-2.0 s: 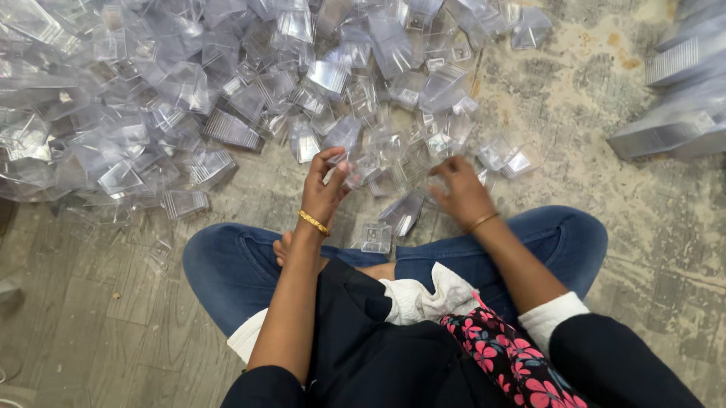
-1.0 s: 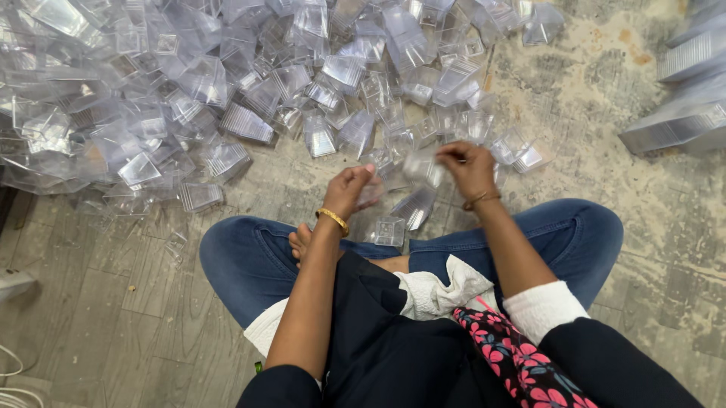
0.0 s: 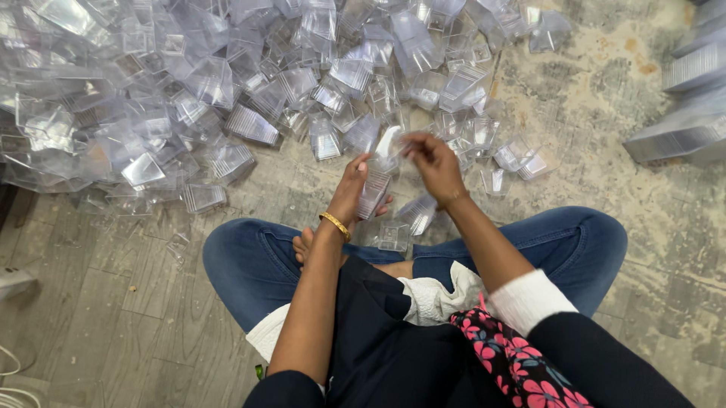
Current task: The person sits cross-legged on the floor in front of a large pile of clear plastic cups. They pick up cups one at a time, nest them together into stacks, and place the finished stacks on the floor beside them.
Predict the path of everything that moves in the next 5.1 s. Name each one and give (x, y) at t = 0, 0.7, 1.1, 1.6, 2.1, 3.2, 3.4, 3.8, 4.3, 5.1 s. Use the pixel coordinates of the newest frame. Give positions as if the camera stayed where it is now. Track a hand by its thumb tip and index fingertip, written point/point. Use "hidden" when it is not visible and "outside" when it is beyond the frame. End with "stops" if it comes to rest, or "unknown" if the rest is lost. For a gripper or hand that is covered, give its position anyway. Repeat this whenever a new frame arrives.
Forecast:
stack of clear plastic cups: (373, 193) (389, 204) (375, 197) (373, 198) (395, 211) (377, 204) (378, 205) (378, 199) (382, 222) (371, 183)
short stack of clear cups: (417, 213) (417, 213) (431, 184) (436, 182) (424, 189) hidden hidden hidden hidden hidden
left hand: (360, 168)/(368, 162) (386, 178)/(396, 178) (374, 171)/(371, 176) (373, 169)/(366, 173) (403, 195)/(406, 175) (375, 169)/(390, 170) (378, 170)/(395, 164) (374, 169)/(386, 157) (395, 195)/(401, 163) (358, 168)/(361, 147)
right hand: (411, 156)/(403, 139) (412, 185)/(406, 180) (440, 190)/(439, 175) (465, 168)/(461, 169) (435, 185)/(425, 182) (433, 198)/(436, 159) (444, 202)/(453, 163) (466, 214)/(470, 177) (416, 224)/(399, 184) (392, 235)/(396, 198)

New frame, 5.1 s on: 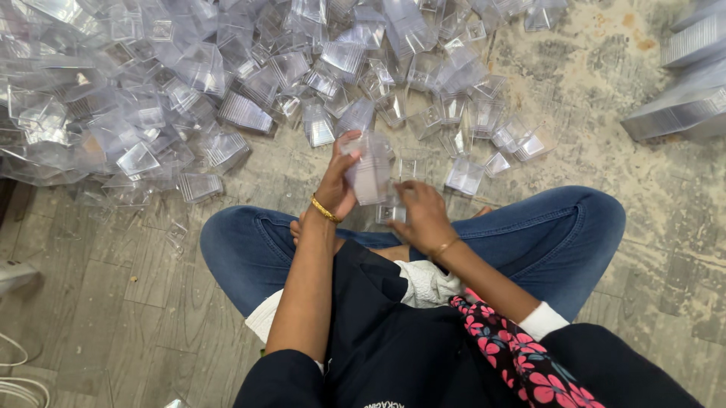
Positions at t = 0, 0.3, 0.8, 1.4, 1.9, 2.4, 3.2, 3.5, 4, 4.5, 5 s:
stack of clear plastic cups: (368, 170) (368, 167) (368, 162) (366, 161) (387, 192) (386, 187) (380, 164) (389, 162) (381, 162) (378, 167) (392, 181)
left hand: (354, 155)/(357, 135) (352, 157)/(355, 130) (356, 157)/(355, 130) (350, 151)/(346, 128) (364, 148)/(390, 137) (373, 152)/(404, 152) (361, 146)/(367, 130) (375, 160)/(376, 130) (383, 163)/(373, 131) (368, 154)/(355, 137) (395, 193)/(378, 128)
right hand: (390, 222)/(394, 185) (380, 198)/(395, 153) (376, 198)/(388, 153) (391, 210)/(392, 171) (418, 152)/(409, 132) (418, 174)/(406, 172) (406, 191)/(411, 167) (389, 198)/(430, 127) (393, 195)/(414, 139) (398, 198)/(399, 163) (418, 153)/(420, 145)

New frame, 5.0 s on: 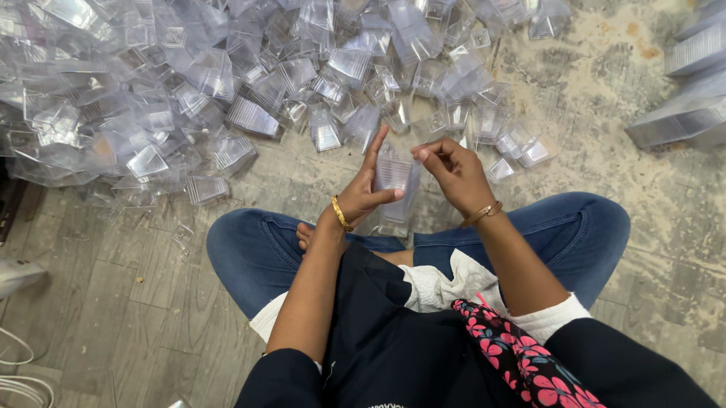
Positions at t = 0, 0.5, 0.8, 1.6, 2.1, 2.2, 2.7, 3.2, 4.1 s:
stack of clear plastic cups: (396, 186) (372, 156) (366, 173) (372, 180) (383, 183) (379, 189) (387, 193) (387, 189) (378, 194)
short stack of clear cups: (469, 180) (469, 180) (469, 180) (469, 180) (469, 180) (469, 180) (429, 162) hidden hidden
left hand: (400, 198)/(383, 133) (376, 166)/(353, 117) (336, 140)/(362, 140) (361, 151)/(370, 157) (382, 159)/(382, 146) (380, 158)/(390, 154) (387, 163)/(395, 161) (382, 161)/(390, 152) (374, 153)/(387, 153)
right hand: (422, 158)/(424, 150) (412, 227)/(407, 181) (403, 224)/(405, 193) (417, 188)/(417, 182) (410, 160)/(402, 162) (405, 173)/(400, 164) (444, 158)/(437, 156) (524, 111)/(543, 112) (457, 123)/(456, 111)

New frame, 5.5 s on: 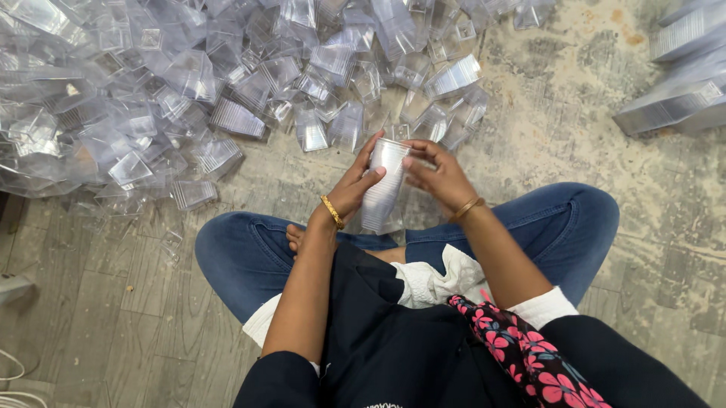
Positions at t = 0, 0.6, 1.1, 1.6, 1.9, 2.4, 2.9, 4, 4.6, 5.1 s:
stack of clear plastic cups: (383, 185) (347, 150) (382, 157) (355, 158) (363, 175) (577, 124) hidden hidden hidden hidden
stack of clear plastic cups: hidden hidden hidden hidden hidden hidden hidden (368, 171) (368, 178) (378, 202)
left hand: (385, 172)/(380, 133) (323, 133)/(329, 123) (354, 139)/(343, 115) (314, 133)/(348, 115) (328, 136)/(367, 127) (321, 150)/(316, 134) (335, 155)/(337, 145) (360, 160)/(360, 143) (363, 163)/(360, 157) (377, 181)/(389, 160)
right hand: (408, 161)/(405, 145) (421, 202)/(418, 148) (389, 178)/(404, 119) (404, 184)/(408, 128) (372, 233)/(350, 147) (612, 105)/(591, 100) (562, 77)/(550, 77) (389, 152)/(377, 147) (424, 156)/(430, 118) (404, 212)/(391, 170)

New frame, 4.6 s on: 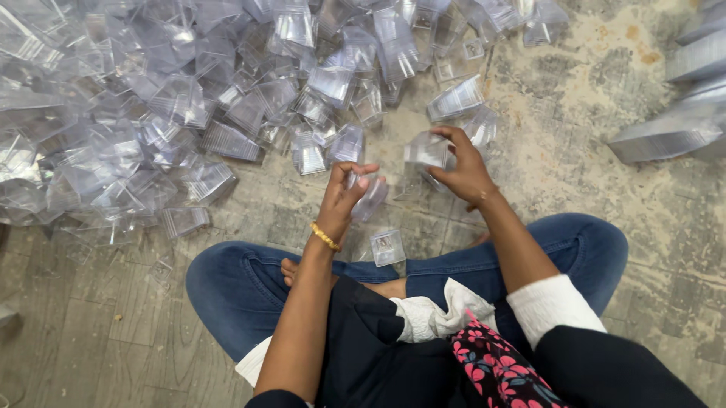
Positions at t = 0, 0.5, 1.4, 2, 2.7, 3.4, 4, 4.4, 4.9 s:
stack of clear plastic cups: (368, 196) (378, 222) (368, 201) (362, 205) (384, 217) (378, 212) (382, 214) (372, 210) (382, 213)
short stack of clear cups: (481, 127) (481, 127) (481, 127) (481, 127) (481, 127) (481, 127) (481, 127) (481, 127) (466, 143)
left hand: (363, 182)/(360, 174) (377, 203)/(390, 177) (363, 179)/(367, 167) (356, 175)/(359, 183) (387, 192)/(393, 179) (374, 175)/(384, 180) (375, 175)/(388, 162) (362, 168)/(370, 181) (376, 175)/(385, 170)
right hand: (426, 170)/(433, 132) (405, 233)/(392, 189) (409, 174)/(393, 139) (476, 87)/(484, 81) (405, 192)/(395, 186) (438, 157)/(432, 145) (440, 148)/(431, 142) (423, 114)/(440, 101) (459, 135)/(461, 116)

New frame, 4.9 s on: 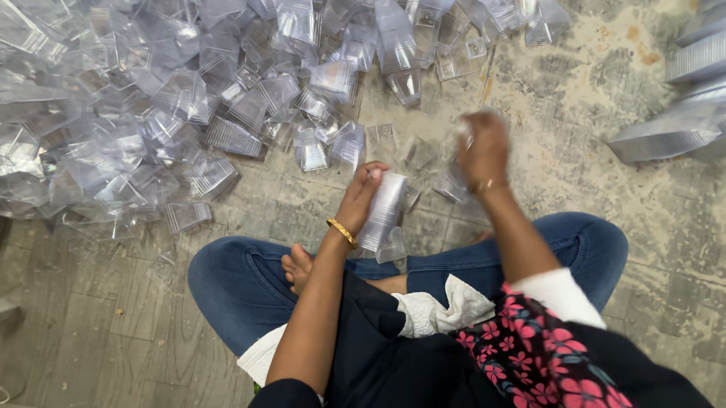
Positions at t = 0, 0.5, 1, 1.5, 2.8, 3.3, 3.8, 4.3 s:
stack of clear plastic cups: (382, 211) (387, 216) (383, 210) (382, 212) (368, 187) (344, 179) (368, 206) (638, 166)
left hand: (377, 173)/(386, 169) (389, 184)/(401, 169) (365, 167)/(392, 159) (371, 169)/(390, 165) (338, 156)/(361, 137) (314, 153)/(349, 137) (343, 162)/(382, 162) (338, 169)/(362, 165)
right hand: (460, 134)/(462, 115) (414, 170)/(410, 164) (425, 169)/(413, 165) (471, 159)/(478, 131) (401, 210)/(394, 170) (376, 242)/(395, 170) (367, 264)/(361, 192) (713, 145)/(684, 130)

